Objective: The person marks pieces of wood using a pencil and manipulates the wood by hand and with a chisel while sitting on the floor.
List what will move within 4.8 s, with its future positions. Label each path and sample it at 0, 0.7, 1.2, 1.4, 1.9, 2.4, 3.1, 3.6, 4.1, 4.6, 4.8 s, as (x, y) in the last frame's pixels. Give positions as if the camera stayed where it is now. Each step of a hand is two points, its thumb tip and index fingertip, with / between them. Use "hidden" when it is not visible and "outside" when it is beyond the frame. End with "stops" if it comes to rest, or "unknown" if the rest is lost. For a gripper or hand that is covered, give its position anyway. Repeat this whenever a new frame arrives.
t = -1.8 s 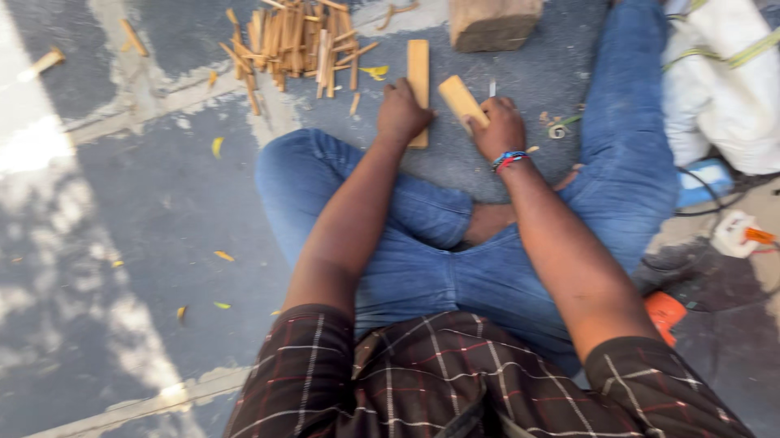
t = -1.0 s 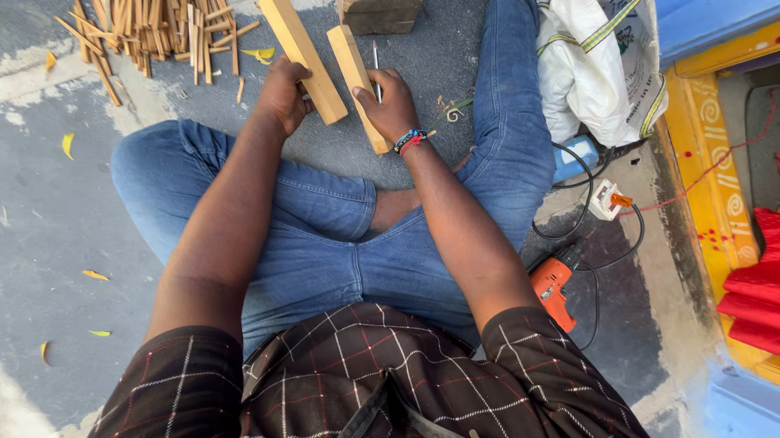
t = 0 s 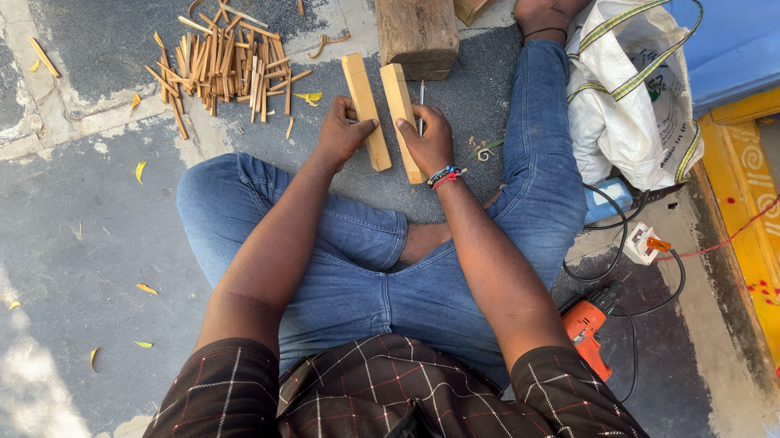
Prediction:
light wooden bar: (367, 112) (359, 118) (384, 155) (381, 149) (353, 139) (331, 118) (335, 125) stops
light wooden bar: (403, 123) (398, 136) (379, 106) (393, 117) (398, 125) (400, 136) (397, 117) (353, 153) stops
silver pencil: (422, 107) (418, 114) (401, 116) (415, 112) (422, 116) (422, 121) (413, 117) (461, 123) (433, 144) (445, 134) (443, 136)
left hand: (376, 122)/(360, 108) (367, 115)/(352, 117) (376, 115)/(371, 118) (374, 124)/(357, 124) (371, 142)/(346, 120) (331, 122)/(325, 102) (396, 102)/(395, 97) (376, 145)/(369, 135) (385, 144)/(377, 140) stops
right hand: (400, 120)/(409, 109) (390, 143)/(405, 130) (379, 134)/(391, 125) (391, 135)/(404, 120) (403, 147)/(413, 130) (397, 152)/(411, 137) (396, 132)/(403, 124) (462, 110)/(442, 117) (435, 138)/(432, 140) (447, 136)/(441, 129) (445, 131)/(448, 132)

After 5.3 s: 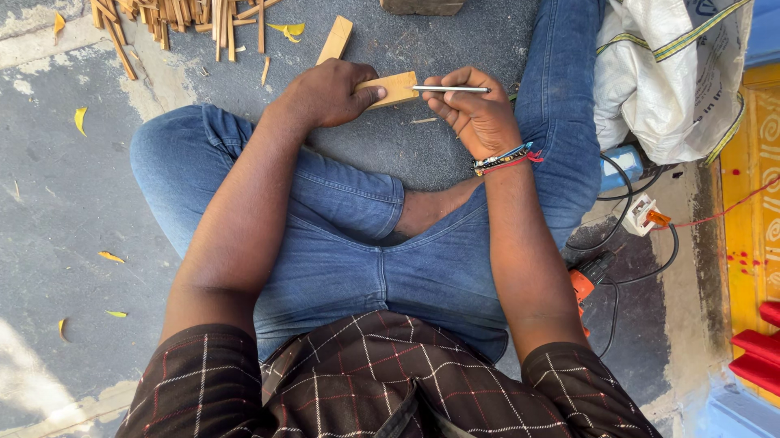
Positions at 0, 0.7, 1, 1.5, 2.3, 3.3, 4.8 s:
light wooden bar: (349, 97) (369, 103) (381, 110) (362, 90) (347, 96) (339, 96) (342, 91)
silver pencil: (451, 89) (438, 94) (436, 80) (450, 78) (443, 85) stops
left hand: (383, 93)/(368, 78) (393, 99)/(405, 84) (403, 100)/(400, 106) (385, 97)/(388, 86) (373, 88)/(383, 61) (370, 79)/(372, 74) (371, 75)/(375, 72)
right hand: (447, 92)/(447, 82) (434, 94)/(435, 90) (437, 82)/(437, 78) (448, 74)/(446, 72) (443, 81)/(443, 82) (438, 81)/(435, 84) (436, 82)/(435, 84)

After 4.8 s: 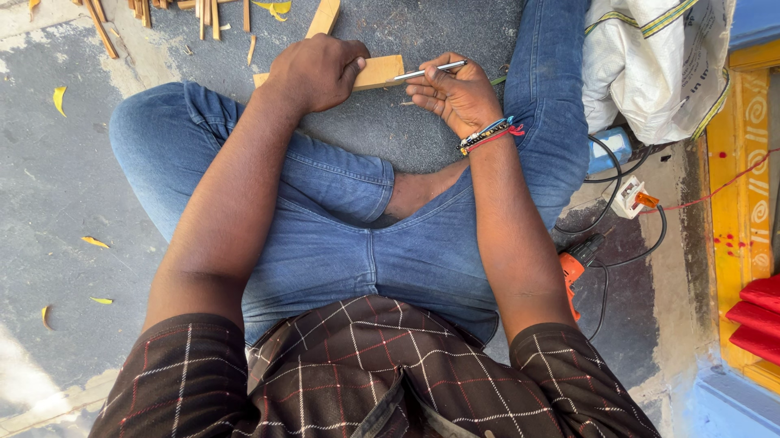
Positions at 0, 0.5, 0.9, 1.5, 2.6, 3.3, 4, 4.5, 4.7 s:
left hand: (359, 59)/(363, 57) (367, 70)/(371, 67) (369, 68)/(371, 68) (366, 62)/(367, 61) (369, 70)/(370, 68) (368, 67)/(369, 69) (369, 71)/(371, 71) stops

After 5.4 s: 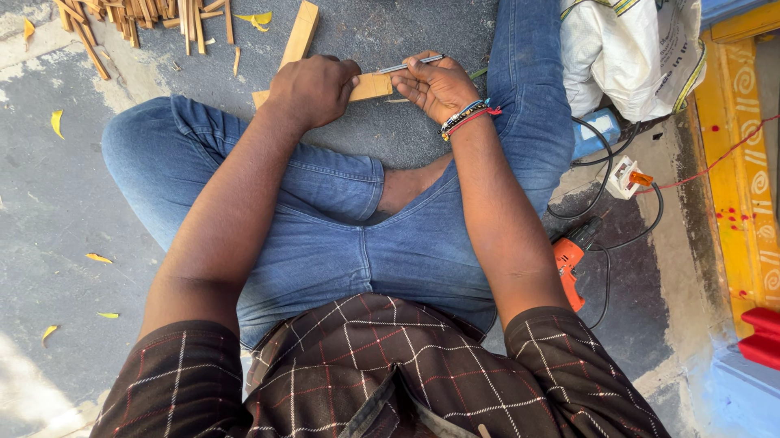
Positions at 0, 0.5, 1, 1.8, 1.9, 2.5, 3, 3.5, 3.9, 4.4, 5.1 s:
light wooden bar: (322, 92) (319, 90) (327, 85) (331, 102) (332, 105) (335, 94) (328, 93) (353, 102) (367, 130) (348, 137) (352, 133)
silver pencil: (409, 64) (418, 52) (412, 33) (411, 21) (411, 19) (430, 10) (407, 14) (412, 48) (415, 84) (394, 92) (400, 92)
left hand: (355, 78)/(356, 75) (346, 85)/(339, 69) (346, 66)/(337, 50) (352, 90)/(340, 63) (353, 100)/(346, 74) (358, 87)/(349, 63) (349, 84)/(340, 61) (357, 112)/(352, 102) (361, 122)/(364, 121) (350, 125)/(354, 124) (345, 125)/(355, 118)
right hand: (411, 57)/(410, 61) (422, 47)/(423, 51) (411, 33)/(413, 32) (408, 6)/(411, 13) (410, 2)/(410, 11) outside/(411, 5) outside/(383, 5) (392, 45)/(387, 49) (396, 87)/(392, 84) (374, 103)/(375, 101) (379, 102)/(379, 101)

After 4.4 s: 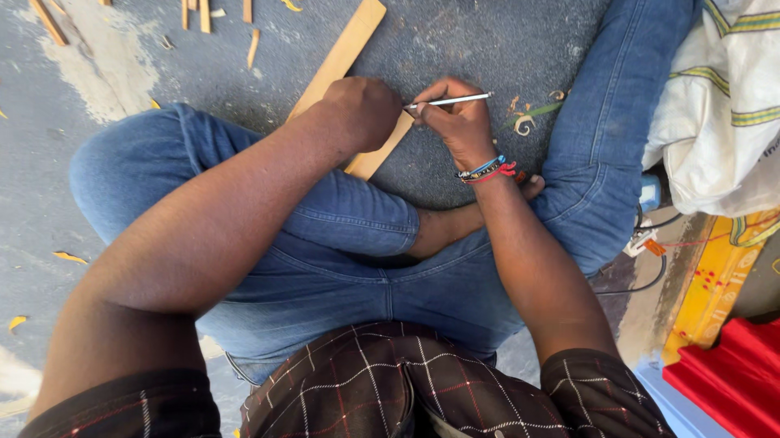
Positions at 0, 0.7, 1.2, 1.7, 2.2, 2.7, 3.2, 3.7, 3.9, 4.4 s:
light wooden bar: (336, 63) (336, 63) (336, 63) (336, 63) (336, 63) (341, 66) (386, 110) (394, 102) (390, 92) (369, 69)
light wooden bar: (379, 145) (385, 141) stops
silver pencil: (447, 101) (454, 103) (454, 101) (468, 99) (465, 95) (500, 84) (425, 154) (431, 155) (430, 143) (425, 124)
left hand: (379, 120)/(382, 117) (373, 118)/(385, 109) (374, 118)/(382, 110) (387, 110)/(395, 101) (384, 104)/(393, 94) (346, 47)/(337, 12) (394, 109)/(371, 91) (383, 101)/(379, 86) (384, 93)/(381, 77) (360, 54)/(361, 21)
right hand: (418, 107)/(421, 105) (424, 107)/(425, 106) (425, 106)/(426, 104) (438, 101)/(440, 98) (435, 89)/(440, 88) (489, 67)/(476, 61) (393, 155)/(400, 143) (397, 150)/(413, 143) (411, 128)/(407, 127) (408, 127)/(399, 104)

